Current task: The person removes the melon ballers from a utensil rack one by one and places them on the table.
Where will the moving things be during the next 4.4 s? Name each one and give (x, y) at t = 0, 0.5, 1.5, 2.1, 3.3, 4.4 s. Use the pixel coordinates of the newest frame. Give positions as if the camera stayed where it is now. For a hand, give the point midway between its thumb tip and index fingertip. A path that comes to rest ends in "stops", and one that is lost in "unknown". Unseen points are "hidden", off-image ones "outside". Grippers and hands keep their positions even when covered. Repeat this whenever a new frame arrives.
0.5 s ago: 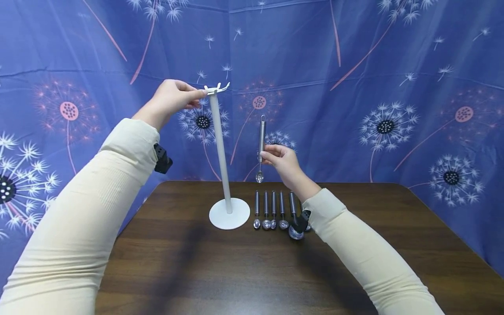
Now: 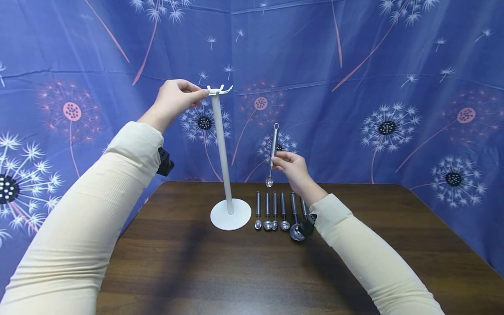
small steel melon baller: (273, 153) (286, 159) (306, 179) (315, 199) (314, 209) (314, 210)
right hand: (278, 156) (291, 162) (313, 182) (320, 202) (321, 211) (321, 213)

